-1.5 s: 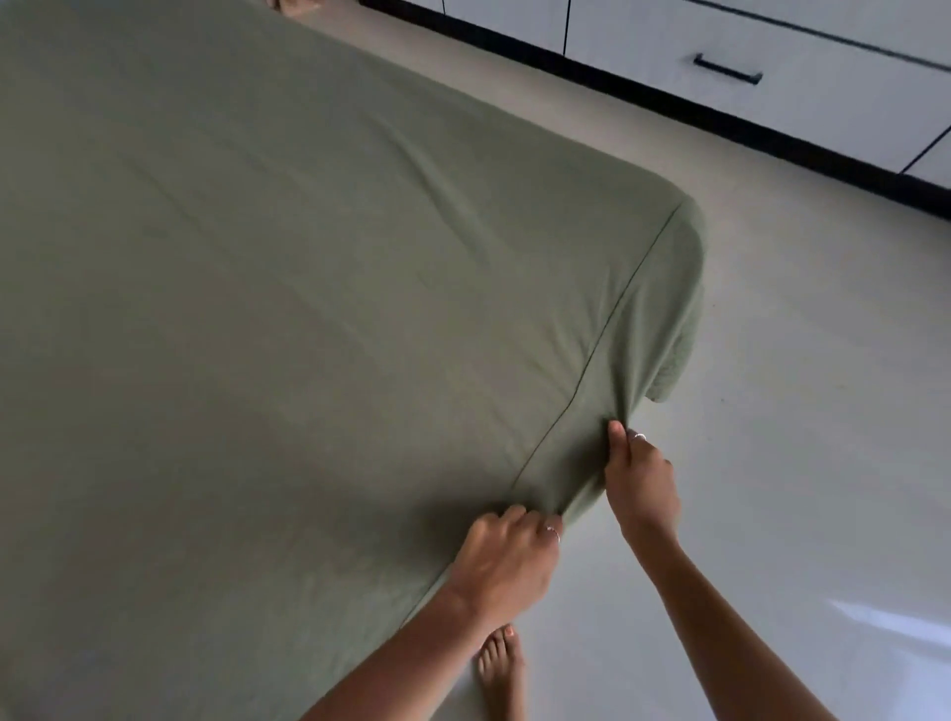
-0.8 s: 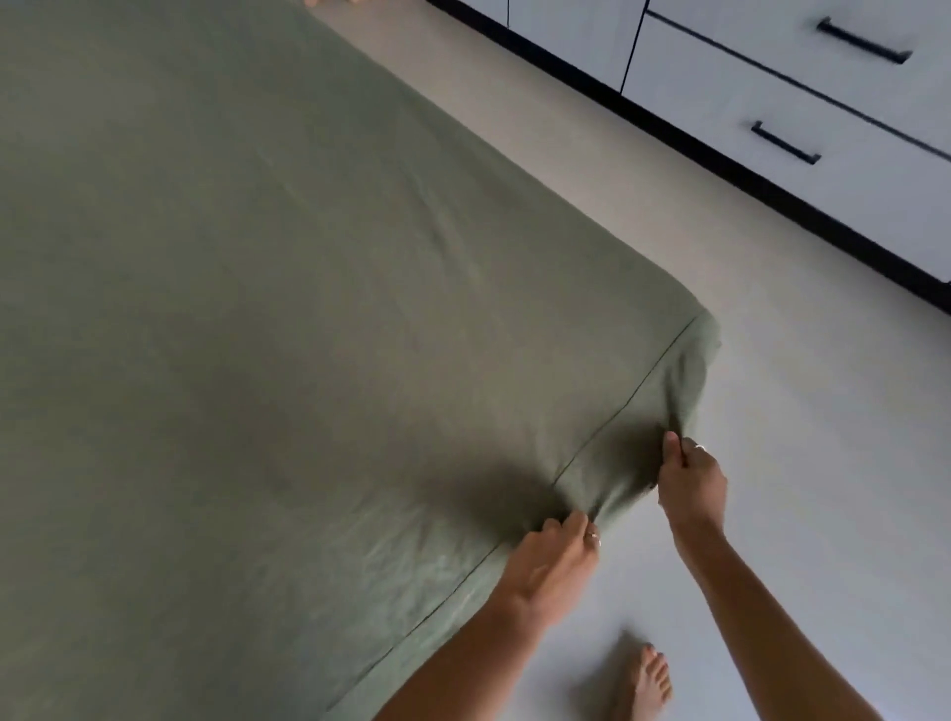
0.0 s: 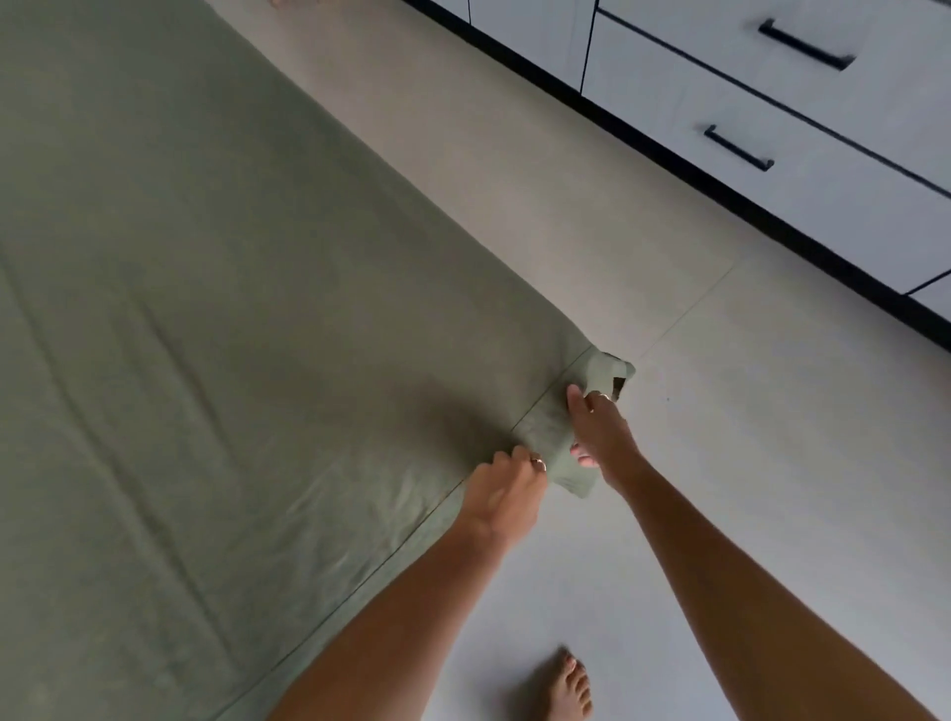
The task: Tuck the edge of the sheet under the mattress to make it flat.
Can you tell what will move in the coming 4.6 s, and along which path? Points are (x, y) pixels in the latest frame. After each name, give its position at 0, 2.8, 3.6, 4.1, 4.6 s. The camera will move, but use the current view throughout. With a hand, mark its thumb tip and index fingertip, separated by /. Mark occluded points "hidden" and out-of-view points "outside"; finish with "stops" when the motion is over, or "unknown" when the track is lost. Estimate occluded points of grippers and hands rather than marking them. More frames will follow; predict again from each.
olive green bed sheet: (215, 357) (137, 309) (123, 301) (212, 319) (260, 327)
left hand: (517, 548)/(512, 511) (562, 331)/(537, 350) (549, 305)/(543, 312) (540, 312)/(539, 316) (553, 307)/(545, 307)
right hand: (571, 385)/(570, 418) (603, 306)/(566, 302) (486, 268)/(484, 283) (482, 261)/(488, 274) (488, 251)/(498, 272)

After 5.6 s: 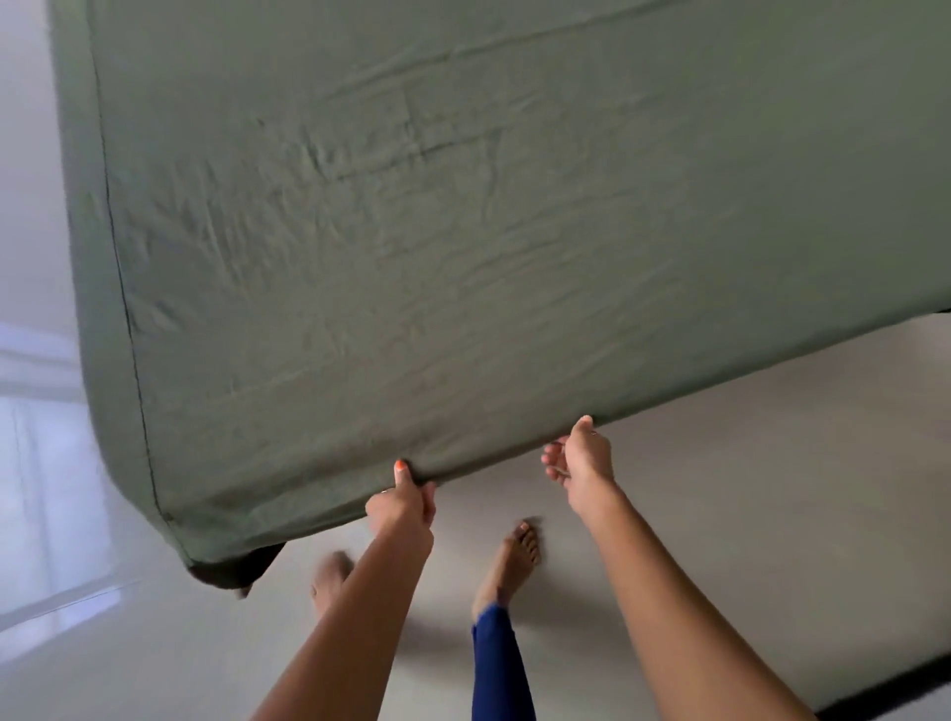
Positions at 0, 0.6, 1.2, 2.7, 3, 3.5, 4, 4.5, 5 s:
olive green bed sheet: (468, 208) (491, 179) (520, 163) (649, 160) (662, 132) (719, 111) (780, 100) (839, 70) (887, 63)
left hand: (401, 461)/(414, 488) (398, 486)/(417, 510) (521, 445)/(530, 481) (647, 403)/(661, 417) (724, 370)/(735, 393) (741, 371)/(767, 378) (864, 325)/(879, 353) (848, 337)/(880, 349) outside
right hand: (585, 418)/(555, 439) (590, 431)/(579, 459) (682, 377)/(661, 409) (809, 354)/(811, 375) (851, 320)/(841, 348) (885, 322)/(893, 342) outside outside outside

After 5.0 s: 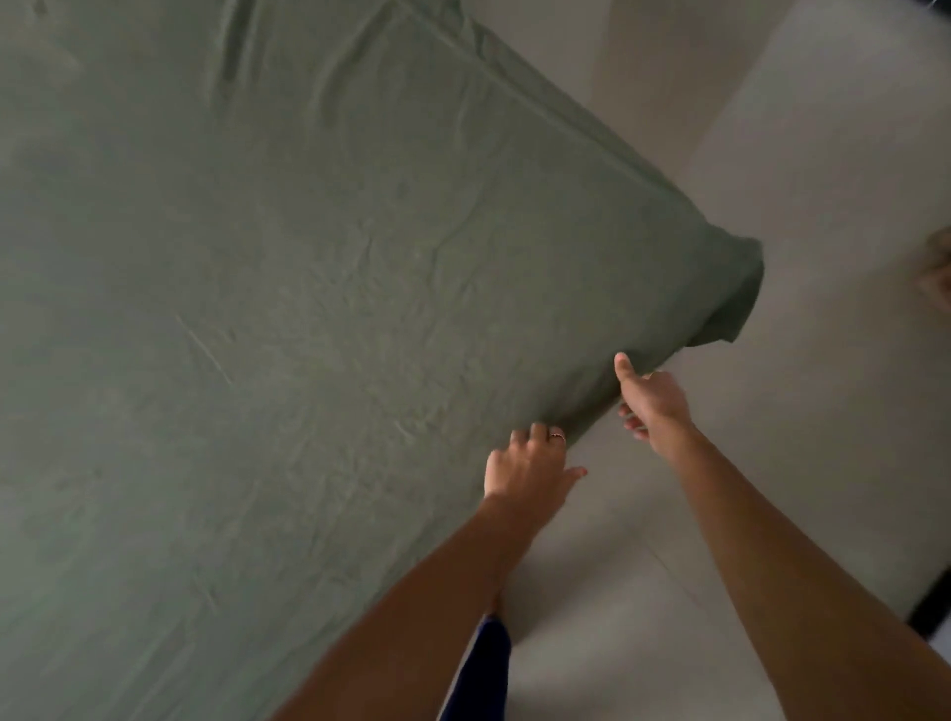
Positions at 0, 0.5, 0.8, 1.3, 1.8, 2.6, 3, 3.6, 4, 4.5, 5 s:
olive green bed sheet: (290, 312) (323, 272) (350, 245) (399, 218) (470, 157) (431, 186) (412, 172) (462, 179) (476, 165) (478, 154) (440, 116)
left hand: (582, 468)/(551, 433) (542, 509)/(545, 474) (560, 442)/(561, 441) (637, 367)/(633, 356) (747, 215)/(706, 264) (746, 239)/(746, 264) (655, 155)/(643, 190) (635, 147)/(620, 178) (638, 150)/(626, 177) (637, 150)/(625, 178) (647, 138)/(622, 170)
right hand: (620, 354)/(622, 400) (633, 373)/(633, 405) (741, 265)/(723, 304) (787, 301)/(784, 303) (743, 226)/(744, 258) (787, 261)/(782, 275) (694, 184)/(709, 201) (639, 204)/(639, 222) (646, 204)/(637, 205) (666, 174)/(663, 181) (694, 138)/(686, 134)

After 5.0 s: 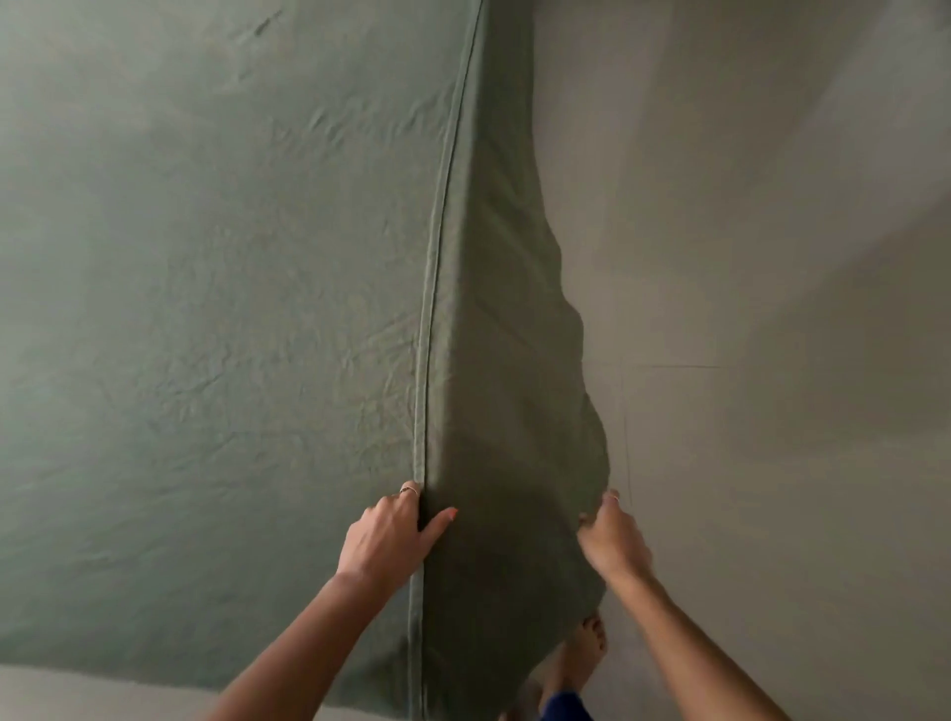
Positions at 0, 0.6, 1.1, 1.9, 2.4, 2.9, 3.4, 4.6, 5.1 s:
olive green bed sheet: (275, 342) (230, 257) (228, 219) (251, 143) (251, 117) (290, 54) (278, 10) outside outside
left hand: (455, 503)/(415, 507) (466, 431)/(433, 424) (454, 441)/(447, 444) (495, 295)/(472, 272) (483, 217)/(475, 229) (487, 131)/(464, 136) (479, 126)/(478, 137) (490, 36)/(484, 53) outside
right hand: (585, 518)/(602, 500) (452, 317)/(480, 337) (470, 339)/(472, 352) (473, 188)/(485, 213) (538, 224)/(541, 235) (467, 82)/(486, 116) (491, 112)/(508, 107) (498, 28)/(508, 25) outside

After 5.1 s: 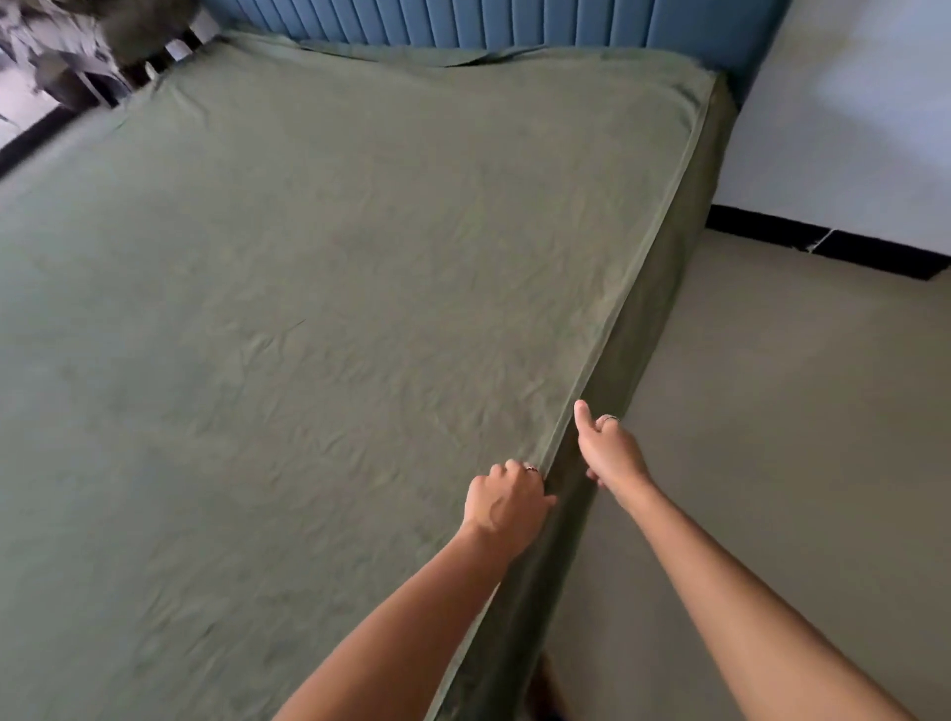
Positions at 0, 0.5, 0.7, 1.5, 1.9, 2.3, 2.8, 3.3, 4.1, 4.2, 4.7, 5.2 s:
olive green bed sheet: (327, 327) (319, 313) (321, 300) (374, 248) (393, 225) (418, 194) (437, 161) (457, 128) (472, 107) (473, 103) (474, 89) (482, 64)
left hand: (553, 488)/(527, 473) (543, 486)/(544, 485) (568, 448)/(555, 443) (594, 359)/(592, 367) (640, 271)/(616, 268) (632, 276)/(627, 286) (676, 207)/(649, 213) (668, 205)/(661, 220) (681, 187)/(675, 202) (681, 189)/(674, 204) (720, 144)/(705, 141) (698, 49)/(693, 69)
right hand: (576, 398)/(583, 438) (599, 408)/(601, 421) (593, 390)/(597, 418) (628, 308)/(650, 312) (659, 209)/(678, 233) (653, 230)/(673, 241) (673, 183)/(695, 201) (715, 170)/(721, 170) (705, 124)/(715, 132) (709, 126)/(724, 132) (703, 74)/(715, 89) (729, 71)/(737, 82)

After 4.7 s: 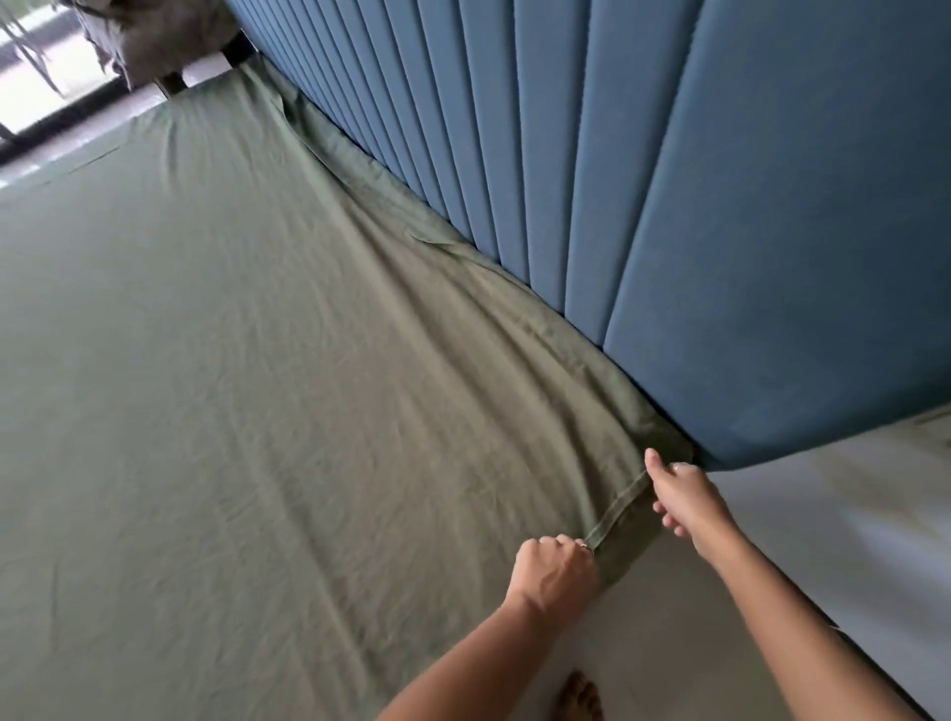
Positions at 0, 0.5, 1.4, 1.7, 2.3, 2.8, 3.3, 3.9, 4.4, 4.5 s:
olive green bed sheet: (245, 409) (239, 402) (236, 313) (250, 307) (265, 305) (257, 303) (260, 274) (243, 238) (234, 244) (234, 244)
left hand: (577, 622)/(559, 602) (597, 478)/(585, 494) (412, 332)/(362, 313) (417, 336)/(367, 317) (417, 336)/(368, 317) (388, 292)/(342, 276) (389, 265)/(320, 271) stops
right hand: (651, 450)/(654, 487) (688, 471)/(683, 504) (457, 311)/(469, 289) (440, 290)/(464, 261) (463, 249)/(484, 279) (404, 264)/(419, 238) (424, 218)/(448, 243) (360, 209)/(374, 191) (375, 192)/(399, 184) (376, 189)/(402, 187)

